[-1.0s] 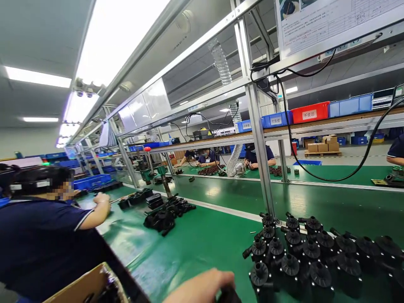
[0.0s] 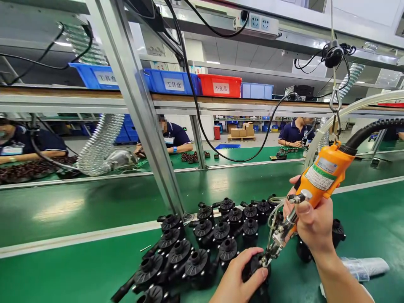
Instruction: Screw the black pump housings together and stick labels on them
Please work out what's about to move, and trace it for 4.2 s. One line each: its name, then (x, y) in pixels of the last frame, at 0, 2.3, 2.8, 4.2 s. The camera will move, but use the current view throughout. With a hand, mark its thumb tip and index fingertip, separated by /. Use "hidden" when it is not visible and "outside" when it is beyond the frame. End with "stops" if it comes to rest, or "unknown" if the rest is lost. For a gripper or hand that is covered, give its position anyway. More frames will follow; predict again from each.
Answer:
orange electric screwdriver: (321, 179) (321, 181) (292, 183) (317, 182)
left hand: (264, 270)/(265, 253) (260, 277)/(260, 250) (262, 278)/(263, 255) (265, 292)/(267, 246)
right hand: (290, 199)/(293, 185) (288, 202)/(292, 189) (262, 204)/(273, 196) (294, 211)/(288, 193)

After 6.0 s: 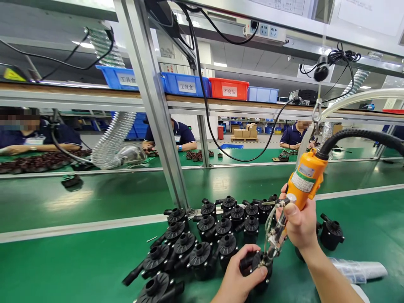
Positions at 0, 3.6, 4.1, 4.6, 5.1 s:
black pump housing: (261, 269) hidden hidden (264, 251) (264, 251)
orange electric screwdriver: (304, 181) (333, 168) stops
black pump housing: (331, 234) (344, 227) (337, 225) stops
rolled label sheet: (358, 272) (358, 272) (358, 272) (358, 272) (354, 264)
right hand: (283, 202)/(284, 193) (346, 216)/(355, 226) (344, 238)/(339, 215) outside/(360, 277) (378, 271)/(379, 260)

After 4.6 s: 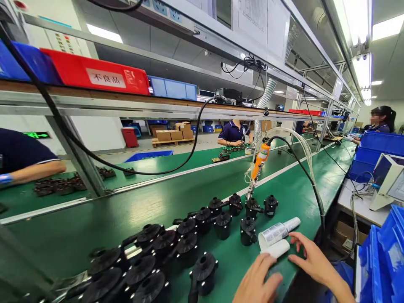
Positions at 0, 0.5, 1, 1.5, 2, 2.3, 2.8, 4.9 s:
rolled label sheet: (278, 233) (278, 236) (278, 246) (279, 250) (281, 252) (280, 251) (280, 251) (269, 273)
left hand: (270, 290)/(282, 277) (269, 269)/(274, 238) (272, 251)/(273, 246) (272, 245)/(277, 247) (273, 246)/(281, 246) (273, 247)/(280, 245) (271, 247)/(280, 246) outside/(222, 292)
right hand: (292, 256)/(287, 238) (295, 227)/(296, 218) (290, 248)/(290, 234) (287, 246)/(285, 246) (286, 248)/(287, 247) (286, 251)/(289, 251) (289, 252)/(288, 249) unknown

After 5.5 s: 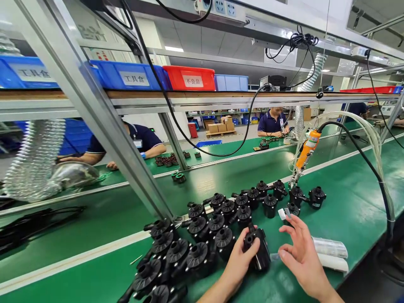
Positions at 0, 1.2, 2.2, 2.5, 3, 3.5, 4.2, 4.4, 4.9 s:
black pump housing: (257, 248) (260, 251) (300, 201) (308, 206) stops
black pump housing: (270, 205) (270, 205) (270, 205) (269, 203) (269, 233) (267, 256) (260, 242) stops
small silver label: (275, 257) (263, 256) hidden hidden hidden hidden hidden hidden hidden
small silver label: (287, 212) hidden hidden hidden hidden hidden (264, 246) (262, 247) (266, 244)
small silver label: (282, 214) (272, 213) (289, 188) (267, 179) (272, 200) (277, 208) (269, 213) (269, 213) (277, 212)
left hand: (258, 240)/(257, 229) (261, 243)/(262, 230) (268, 258)/(264, 230) (261, 250)/(253, 224) (263, 262)/(256, 231) (269, 287)/(266, 233) (258, 239)/(255, 227) stops
right hand: (284, 245)/(292, 219) (270, 245)/(276, 218) (282, 212)/(289, 190) (265, 208)/(267, 179) (275, 248)/(273, 205) (273, 265)/(277, 218) (267, 235)/(272, 217) (265, 236)/(271, 216) (270, 240)/(277, 217)

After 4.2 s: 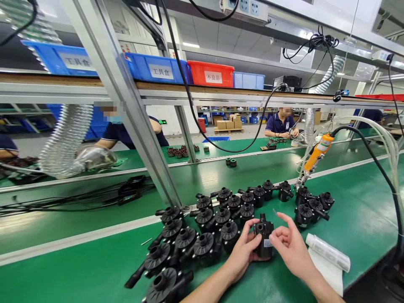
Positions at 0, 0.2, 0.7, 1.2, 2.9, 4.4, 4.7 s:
black pump housing: (264, 238) (263, 239) (265, 238) (273, 239) (307, 212) stops
black pump housing: (268, 189) (268, 189) (268, 189) (268, 189) (266, 259) (262, 244) (270, 236)
small silver label: (275, 211) (274, 211) (282, 211) (271, 208) hidden (261, 249) hidden
left hand: (262, 235)/(259, 223) (262, 234)/(260, 224) (261, 234)/(259, 225) (266, 248)/(270, 231) (260, 242)/(267, 228) (253, 229)/(258, 226) unknown
right hand: (272, 232)/(277, 215) (270, 233)/(276, 215) (273, 238)/(282, 216) (275, 248)/(271, 212) (264, 227)/(270, 202) (263, 242)/(265, 254) (267, 246)/(273, 231)

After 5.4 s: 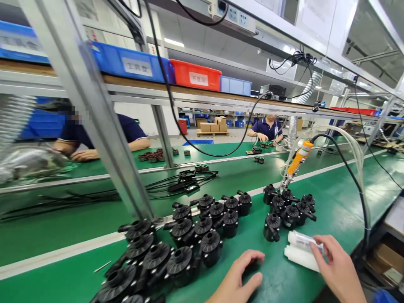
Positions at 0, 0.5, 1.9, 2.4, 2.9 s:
rolled label sheet: (306, 244) (311, 249) (309, 255) stops
left hand: (262, 276)/(265, 260) (304, 278)/(315, 255) (305, 258)/(312, 262) (302, 253)/(307, 259) (298, 249)/(301, 253)
right hand: (311, 246)/(310, 242) (322, 258)/(320, 245) (317, 265)/(316, 268) (325, 270)/(319, 266) (320, 258)/(327, 240)

